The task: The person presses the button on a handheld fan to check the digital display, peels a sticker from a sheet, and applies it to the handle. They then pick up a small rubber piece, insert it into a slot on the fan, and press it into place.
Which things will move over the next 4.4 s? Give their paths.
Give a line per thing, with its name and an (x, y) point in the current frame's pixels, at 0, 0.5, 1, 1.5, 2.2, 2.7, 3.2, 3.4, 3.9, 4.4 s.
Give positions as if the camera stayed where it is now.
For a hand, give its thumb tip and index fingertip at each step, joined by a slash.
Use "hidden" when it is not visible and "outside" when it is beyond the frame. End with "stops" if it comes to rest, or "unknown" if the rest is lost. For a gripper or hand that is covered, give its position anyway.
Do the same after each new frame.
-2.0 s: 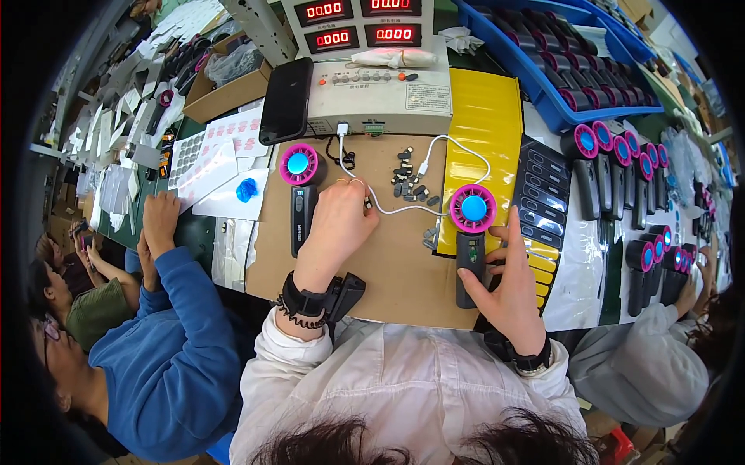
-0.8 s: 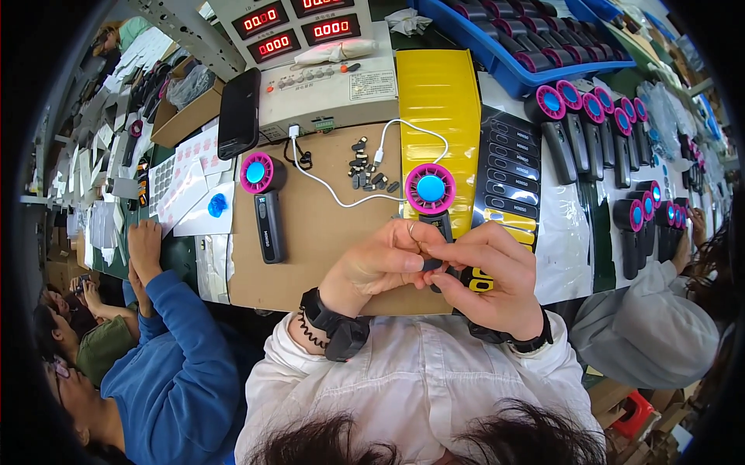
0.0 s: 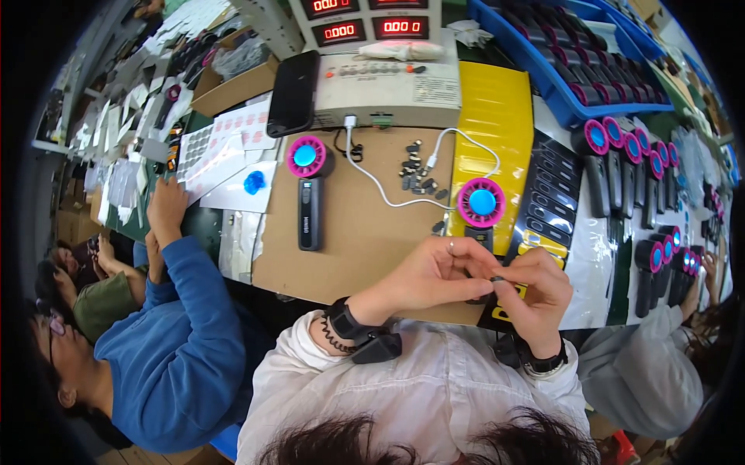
small dark oval rubber button: (497, 280) (501, 271) (484, 244) (480, 242) (481, 243) hidden hidden hidden hidden hidden
left hand: (487, 285)/(497, 270) (488, 283)/(492, 271) (467, 275)/(451, 241) (473, 276)/(453, 237) unknown
right hand: (499, 283)/(501, 274) (506, 276)/(507, 265) (495, 250)/(493, 245) (488, 251)/(487, 245) (489, 254)/(488, 242) (491, 254)/(489, 241) (498, 261)/(494, 243) (498, 271)/(492, 250) (499, 278)/(490, 252) (514, 276)/(510, 245)

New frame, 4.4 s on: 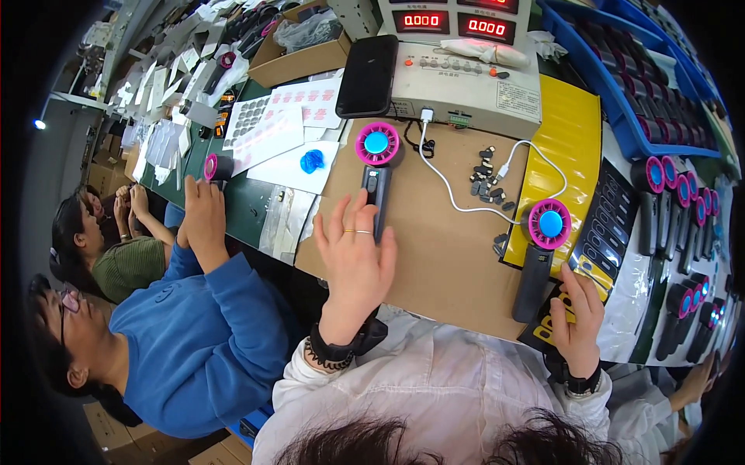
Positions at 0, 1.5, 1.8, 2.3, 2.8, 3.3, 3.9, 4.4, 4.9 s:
handheld fan with pink head and gray handle: (539, 255) (527, 240) (517, 207) (518, 216) (536, 219) (536, 211) (518, 204) (539, 230) (535, 230)
small dark oval rubber button: hidden (537, 257) (526, 223) (532, 246) (544, 244) (539, 231) (519, 223) (537, 245) (535, 247)
black and yellow sticker sheet: (597, 246) (597, 246) (597, 246) (597, 246) (597, 246) (586, 262) (575, 254) (574, 267) (565, 261)
black MINISO sticker: (600, 260) (600, 260) (600, 260) (600, 260) (600, 260) (593, 258) (584, 246) (579, 269) (554, 260)
left hand: (388, 233)/(379, 210) (523, 261)/(529, 253) (479, 198)/(549, 211) (450, 211)/(563, 214) (502, 211)/(561, 225) (510, 188)/(570, 219) (500, 190)/(545, 216) (528, 205)/(554, 243) (528, 210)/(550, 246)
right hand: (561, 300)/(564, 268) (531, 304)/(584, 234) (520, 317)/(592, 215) (534, 360)/(599, 228) (585, 289)/(593, 238) (610, 291)/(641, 267) (607, 275)/(642, 255) (604, 295)/(633, 264) (566, 281)/(570, 266)

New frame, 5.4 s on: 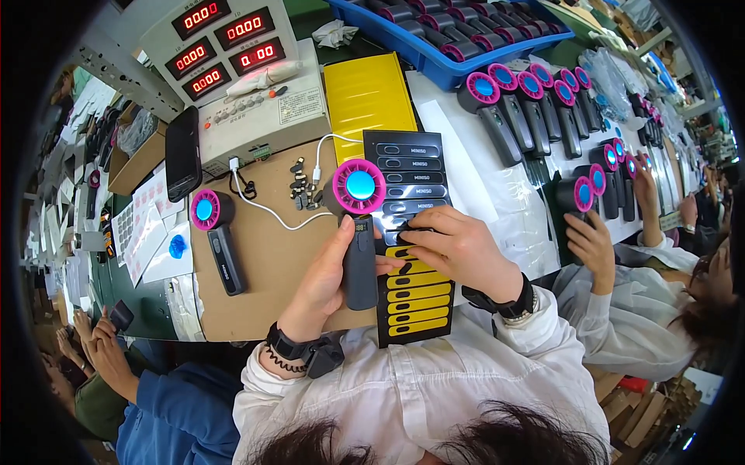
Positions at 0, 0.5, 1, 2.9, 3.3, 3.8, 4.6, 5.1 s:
handheld fan with pink head and gray handle: (359, 227) (357, 222) (355, 218) (366, 222) (376, 220) (352, 216) (362, 215) (360, 216)
small dark oval rubber button: (363, 241) (362, 237) (360, 233) (371, 234) (382, 231) (378, 229) (370, 225) (371, 224)
black MINISO sticker: (396, 237) (399, 233) (397, 215) (404, 214) (407, 215) (430, 239) (422, 252) (415, 256)
right hand: (420, 251)/(413, 237) (419, 242)/(413, 230) (425, 227)/(423, 220) (423, 223)/(424, 217) (427, 221)/(426, 216) (427, 225)/(422, 227) (419, 239)/(413, 238) (416, 243)/(409, 240)

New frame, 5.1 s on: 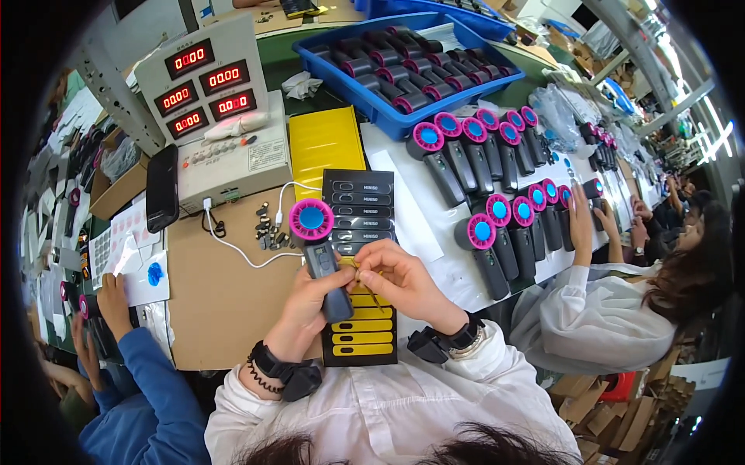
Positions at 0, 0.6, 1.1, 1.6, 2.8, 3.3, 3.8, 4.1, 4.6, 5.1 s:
handheld fan with pink head and gray handle: (319, 252) (320, 247) (322, 250) (313, 248) (282, 244) (275, 249) (275, 252) stops
black MINISO sticker: (367, 286) (378, 275) (384, 258) (371, 270) (317, 265) (300, 275) stops
left hand: (352, 272)/(343, 259) (355, 268)/(342, 254) (356, 271)/(342, 259) (348, 271)/(336, 247) (238, 241)/(304, 218) (231, 253)/(303, 221) unknown
right hand: (368, 274)/(361, 273) (375, 262)/(367, 263) (388, 262)/(383, 261) (376, 272)/(376, 267) (336, 295)/(325, 274) (317, 302)/(303, 284) stops

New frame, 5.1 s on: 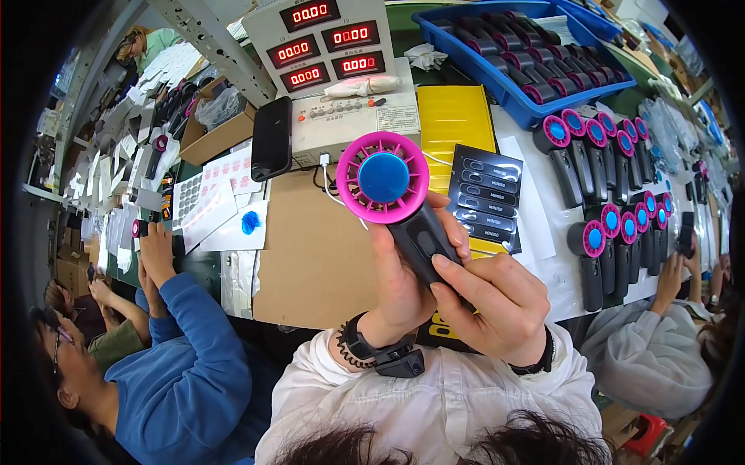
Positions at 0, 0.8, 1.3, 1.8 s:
black MINISO sticker: (434, 252) (437, 254) (445, 273) (435, 268)
right hand: (446, 283)/(445, 260) (448, 284)/(447, 261) (447, 280)/(443, 241) (447, 279)/(434, 234)

